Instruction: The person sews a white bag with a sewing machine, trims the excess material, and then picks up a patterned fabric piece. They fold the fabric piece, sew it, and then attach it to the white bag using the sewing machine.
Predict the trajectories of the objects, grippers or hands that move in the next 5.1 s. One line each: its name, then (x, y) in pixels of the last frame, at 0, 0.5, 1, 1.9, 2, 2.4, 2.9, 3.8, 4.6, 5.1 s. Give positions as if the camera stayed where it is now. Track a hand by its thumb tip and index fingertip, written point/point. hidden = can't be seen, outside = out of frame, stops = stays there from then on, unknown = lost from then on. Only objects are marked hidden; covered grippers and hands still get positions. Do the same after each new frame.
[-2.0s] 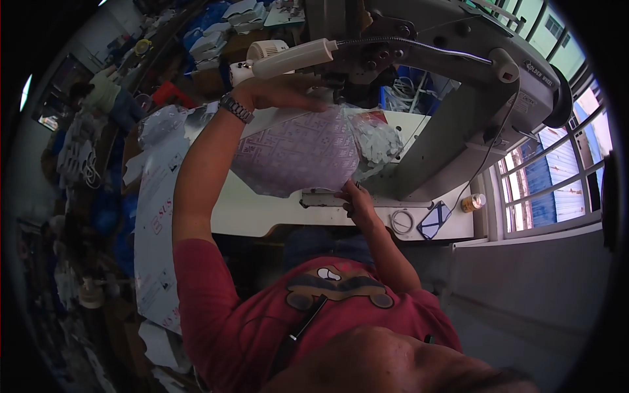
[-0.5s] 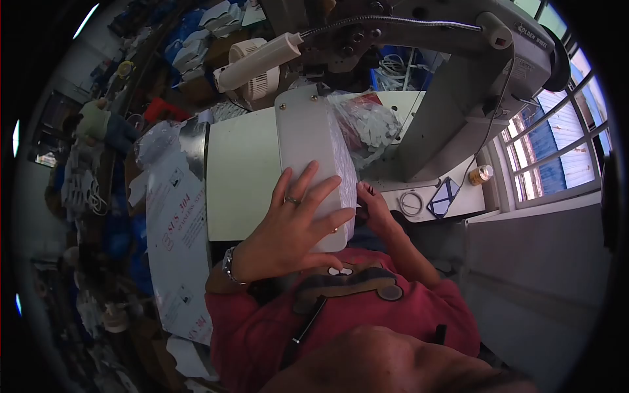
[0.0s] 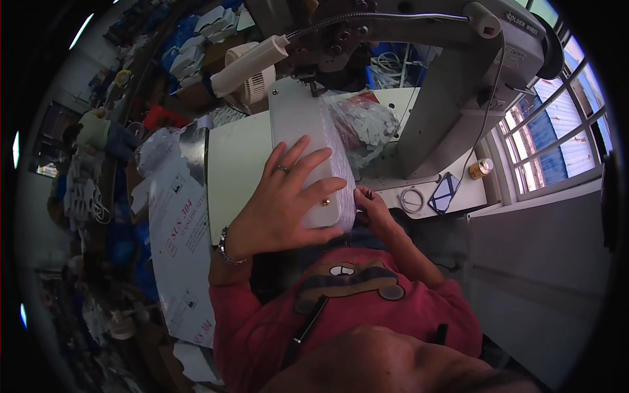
white patterned handbag: (313, 155) (311, 145) (307, 135) (303, 121) (303, 120) (302, 123) (267, 124) (275, 138) (307, 170) (310, 161)
left hand: (334, 231)/(340, 183) (325, 208)/(332, 187) (312, 173)/(318, 157) (302, 124)/(307, 114) (301, 119)/(306, 109) (302, 112)/(306, 101) (321, 125)/(315, 105) (299, 110)/(305, 97) (325, 115)/(300, 82) (335, 202)/(320, 140)
right hand: (357, 188)/(349, 191) (349, 176)/(343, 178) (345, 168)/(339, 168) (334, 141)/(333, 137) (334, 141)/(333, 136) (341, 147)/(336, 145) (348, 140)/(342, 138) (343, 142)/(338, 144) (344, 170)/(336, 180) (351, 168)/(345, 181)

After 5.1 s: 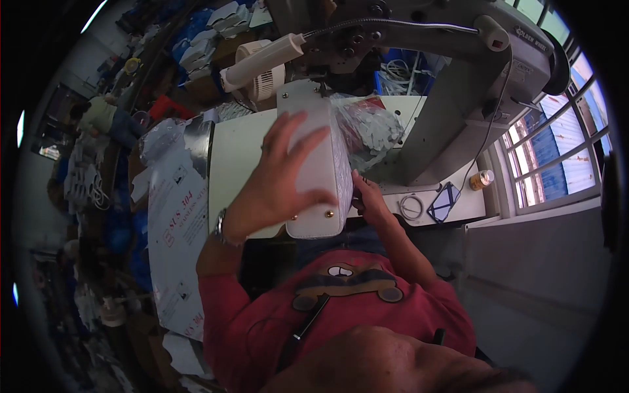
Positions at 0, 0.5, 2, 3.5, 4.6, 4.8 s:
white patterned handbag: (314, 160) (313, 150) (317, 148) (311, 132) stops
left hand: (337, 200)/(327, 139) (338, 223)/(345, 185) (338, 166)/(328, 118) (338, 143)/(332, 118) stops
right hand: (354, 171)/(347, 183) (353, 165)/(349, 179) (358, 158)/(353, 170) (562, 99)/(553, 89) (561, 88)/(561, 85) (556, 92)/(549, 88)

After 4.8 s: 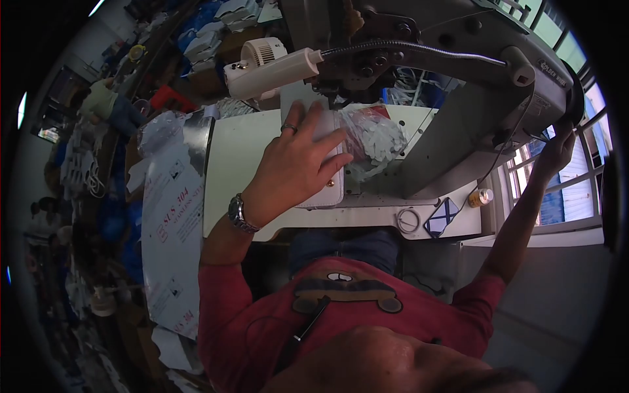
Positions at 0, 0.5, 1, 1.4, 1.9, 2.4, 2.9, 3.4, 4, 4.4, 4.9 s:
white patterned handbag: (313, 143) (315, 152) (320, 143) (323, 161) (296, 208) (238, 270) (247, 271) stops
left hand: (346, 161)/(341, 135) (314, 118)/(312, 90) (315, 83)/(314, 61) (317, 90)/(288, 78) (263, 192)/(241, 155) (224, 224)/(212, 209) (234, 226)/(221, 213) stops
right hand: (567, 124)/(560, 118) (584, 104)/(586, 99) (572, 112)/(570, 112) (565, 119)/(558, 117) (564, 120)/(558, 120) (479, 158)/(475, 145) (278, 241)/(260, 230) (267, 246)/(261, 233) (268, 243)/(259, 238) (264, 254)/(260, 245) (261, 260)/(254, 251)

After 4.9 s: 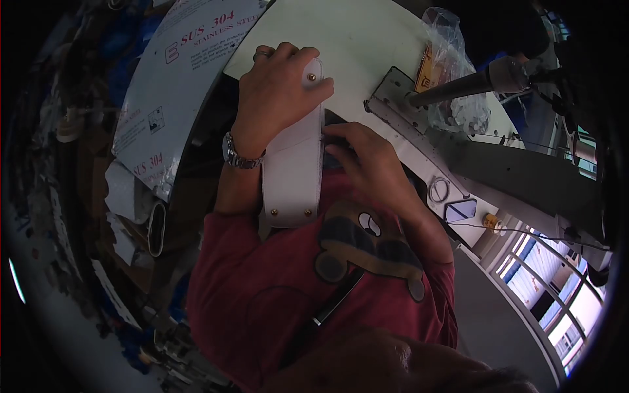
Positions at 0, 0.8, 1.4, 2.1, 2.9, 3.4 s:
white patterned handbag: (294, 145) (295, 145) (296, 145) (299, 147) (298, 146) (315, 113)
left hand: (322, 82)/(312, 54) (323, 81)/(313, 53) (326, 82)/(315, 53) (331, 84)/(321, 58) (328, 83)/(317, 54) (298, 58)/(290, 20)
right hand: (334, 150)/(332, 133) (330, 164)/(332, 142) (330, 148)/(331, 136) (332, 154)/(334, 145) (351, 150)/(350, 145) (374, 140)/(371, 140)

